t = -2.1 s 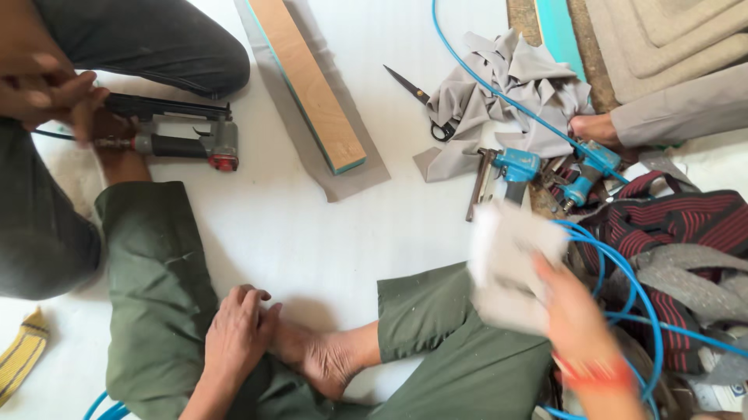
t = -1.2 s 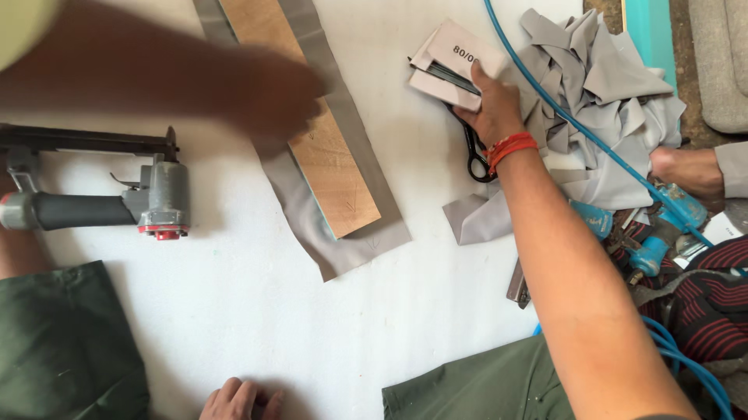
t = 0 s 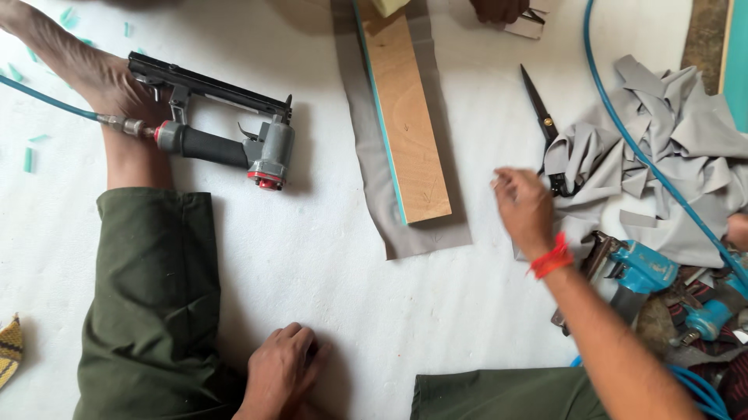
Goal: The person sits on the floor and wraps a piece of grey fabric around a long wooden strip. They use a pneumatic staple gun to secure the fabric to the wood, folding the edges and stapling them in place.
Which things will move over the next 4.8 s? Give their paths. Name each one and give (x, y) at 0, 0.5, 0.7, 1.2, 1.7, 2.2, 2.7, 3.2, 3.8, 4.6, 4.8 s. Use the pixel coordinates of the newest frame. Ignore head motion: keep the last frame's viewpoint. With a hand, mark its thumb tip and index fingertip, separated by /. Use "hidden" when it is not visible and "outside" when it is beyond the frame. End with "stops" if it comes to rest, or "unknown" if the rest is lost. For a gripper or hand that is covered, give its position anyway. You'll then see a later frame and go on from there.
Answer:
blue pneumatic staple gun: (633, 280) (633, 280) (633, 280) (633, 280) (633, 280) (633, 280) (633, 280) (633, 280) (629, 285) outside (590, 309)
blue coiled air hose: (695, 385) (695, 385) (695, 385) (695, 385) (695, 385) (695, 385) (695, 385) (695, 385) outside outside outside
left hand: (324, 351)/(306, 350) (320, 353)/(305, 350) (321, 351)/(306, 352) (321, 348)/(305, 351) (354, 298)/(326, 303) (292, 327)/(289, 319) (291, 369)/(283, 355) (291, 350)/(290, 332) (395, 387)/(384, 377) outside (509, 380)/(562, 380)
right hand: (494, 183)/(497, 173) (491, 283)/(507, 248) (510, 295)/(520, 273) (550, 277)/(570, 248) (553, 286)/(566, 247) (614, 405)/(628, 379) outside outside/(608, 413) (600, 294)/(612, 303) outside (702, 256)/(567, 283)

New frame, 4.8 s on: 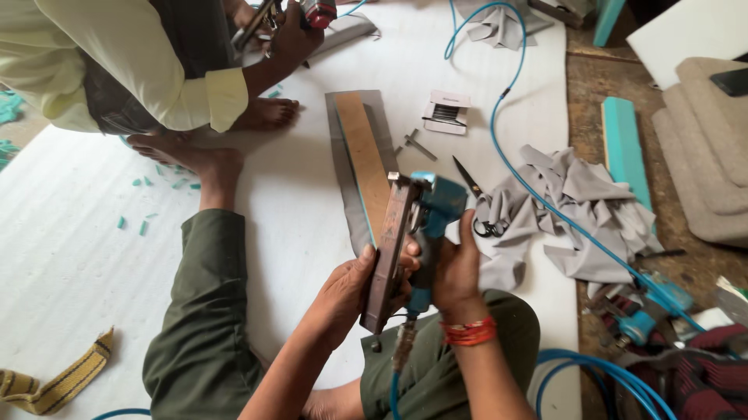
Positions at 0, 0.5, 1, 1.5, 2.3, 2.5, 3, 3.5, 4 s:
blue pneumatic staple gun: (418, 233) (442, 224) (476, 216) (463, 204) (459, 202) (445, 206) (480, 221) (498, 216) (476, 224)
long strip of staples: (422, 148) (422, 148) (422, 148) (422, 148) (422, 148) (422, 148) (425, 150) (424, 135) (478, 194)
blue coiled air hose: (395, 397) (428, 318) (598, 276) (553, 253) (654, 332) (635, 310) (434, 263) (426, 263) (571, 287)
left hand: (367, 245)/(409, 266) (425, 239)/(435, 238) (413, 312)/(415, 311) (381, 189)/(414, 198) (483, 233)/(490, 240) (625, 282)/(640, 283) (436, 131)/(442, 124) (430, 135)/(430, 134) (483, 177)/(486, 175)
right hand: (476, 213)/(414, 228) (479, 202)/(437, 217) (511, 203)/(464, 200) (482, 200)/(451, 203) (459, 208)/(451, 214) (456, 209)/(439, 215) (497, 211)/(475, 220) (531, 218)/(485, 206) (517, 215)/(480, 201)

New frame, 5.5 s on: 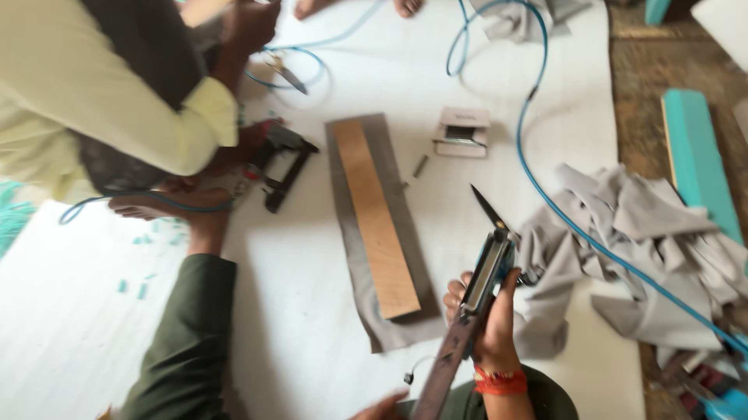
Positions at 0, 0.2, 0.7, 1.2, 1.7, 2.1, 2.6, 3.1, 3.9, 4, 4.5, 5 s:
blue pneumatic staple gun: (482, 292) (451, 313) (405, 336) (493, 360) (672, 330) (618, 356) stops
long foam-backed wooden strip: (376, 217) (376, 217) (376, 217) (376, 217) (376, 217) (376, 217) (394, 251) (375, 220) (371, 244) stops
long grey fabric piece: (403, 217) (403, 217) (403, 217) (403, 217) (403, 217) (364, 285) (368, 275) (346, 252) (321, 260) (322, 259) (324, 248) (324, 289)
short strip of staples: (404, 186) (404, 186) (404, 186) (404, 186) (404, 186) (404, 186) (404, 186) (404, 186) (394, 214) (399, 212) (451, 183) hidden
left hand: (384, 362)/(352, 311) (439, 407)/(410, 323) outside/(388, 358) (312, 384)/(304, 358) (381, 342)/(360, 345) (376, 346)/(364, 349) (376, 346)/(365, 349) (355, 358)/(345, 360) (314, 355)/(301, 367) (313, 354)/(301, 368) (315, 359)/(304, 368) (309, 356)/(301, 360)
right hand: (522, 271)/(470, 288) (477, 282)/(436, 307) (417, 327)/(388, 353) (524, 343)/(490, 363) (674, 322)/(661, 346) (578, 333)/(579, 333) (427, 316)/(443, 316) (405, 323)/(417, 311) (395, 226)/(386, 211) (394, 217)/(387, 209) (434, 185)/(447, 175) (380, 335)/(397, 335)

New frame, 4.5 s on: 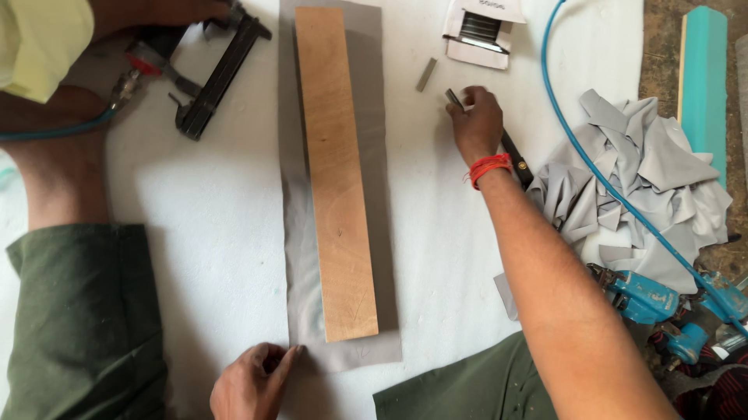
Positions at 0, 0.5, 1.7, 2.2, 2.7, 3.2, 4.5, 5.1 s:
long foam-backed wooden strip: (335, 173) (335, 173) (356, 239) (357, 251) (352, 246) (353, 273) (327, 176) (322, 206)
long grey fabric piece: (299, 198) (301, 248) (375, 261) (372, 264) (373, 263) (372, 262) (372, 231) (369, 248)
left hand: (298, 347)/(281, 355) (293, 349)/(278, 350) (352, 305)/(339, 259) (345, 318)/(335, 246) (347, 310)/(335, 243) (345, 287)/(341, 227) (338, 311)/(344, 224) (332, 320)/(339, 220)
right hand: (448, 105)/(467, 92) (385, 310)/(403, 306) (379, 365)/(367, 352) (370, 362)/(373, 356) (380, 358)/(376, 349) (374, 354)/(369, 351) (386, 337)/(370, 338) (382, 344)/(372, 346)

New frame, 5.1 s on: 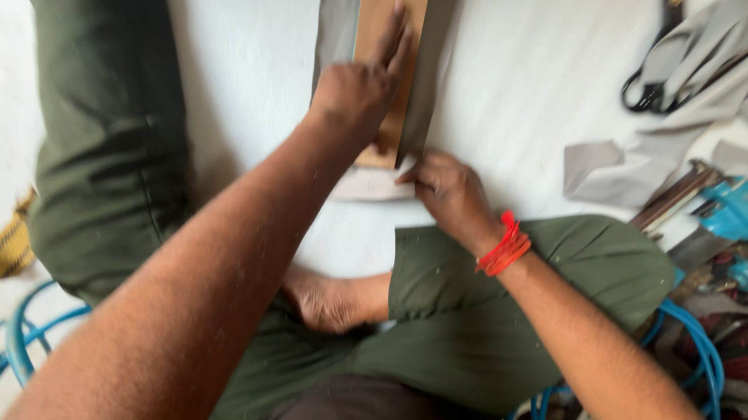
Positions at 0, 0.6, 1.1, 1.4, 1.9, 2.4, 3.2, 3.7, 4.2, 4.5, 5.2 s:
blue pneumatic staple gun: (715, 219) (715, 219) (715, 219) (715, 219) (715, 219) (715, 219) (715, 219) (715, 219) outside (630, 123) (431, 180)
long foam-backed wooden strip: (380, 35) (402, 98) (380, 47) (402, 48) (398, 52) (395, 55) (385, 80) (389, 67) (402, 53) (400, 72) (407, 53)
long grey fabric piece: (429, 76) (423, 107) (381, 144) (378, 148) (362, 163) (367, 160) (354, 157) (345, 166) (408, 109) (402, 125) (418, 83)
blue coiled air hose: (699, 338) (699, 338) (699, 338) (699, 338) (699, 338) (699, 338) (699, 338) (699, 338) (664, 379) outside (430, 373)
left hand: (369, 150)/(402, 27) (363, 135)/(406, 37) (378, 112)/(400, 26) (378, 105)/(374, 67) (385, 153)/(386, 79) (381, 140)/(385, 81) (372, 127)/(378, 71) (374, 133)/(377, 75) (376, 132)/(386, 71) (377, 132)/(379, 75) (382, 137)/(384, 76)
right hand: (417, 184)/(407, 182) (423, 190)/(408, 191) (407, 126)/(405, 128) (399, 122)/(396, 126) (394, 120)/(390, 126) (390, 119)/(381, 124) outside (668, 256)/(659, 268) (705, 219)/(723, 211) (526, 216)/(520, 188) (447, 194)/(422, 160)

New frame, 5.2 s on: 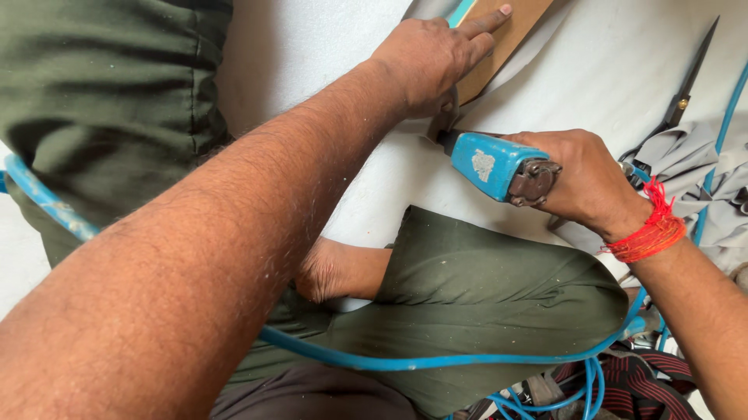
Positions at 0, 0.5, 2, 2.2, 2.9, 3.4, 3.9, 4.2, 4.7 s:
blue pneumatic staple gun: (508, 166) (500, 161) (504, 142) (503, 143) (628, 188) stops
long foam-backed wooden strip: (508, 35) (508, 30) (517, 16) (519, 17) (498, 13) (491, 23) (530, 81) stops
long grey fabric piece: (514, 68) (516, 64) (522, 55) (521, 56) (432, 109) (435, 108) (531, 151) (522, 156) (527, 155)
blue coiled air hose: (444, 362) (452, 359) (461, 352) (460, 342) (421, 399) stops
left hand: (438, 108)/(472, 46) (433, 108)/(477, 39) (423, 114)/(473, 44) (425, 108)/(470, 46) (406, 30)/outside (403, 83)/(385, 84) (463, 142)/(453, 121) (459, 136)/(446, 119) (485, 140)/(502, 113)
right hand: (505, 187)/(496, 144) (506, 181)/(498, 143) (512, 160)/(501, 126) (514, 158)/(499, 122) (562, 160)/(579, 134) (446, 113)/(471, 103) (459, 194)/(480, 176) (421, 204)/(463, 174) (464, 185)/(472, 175)

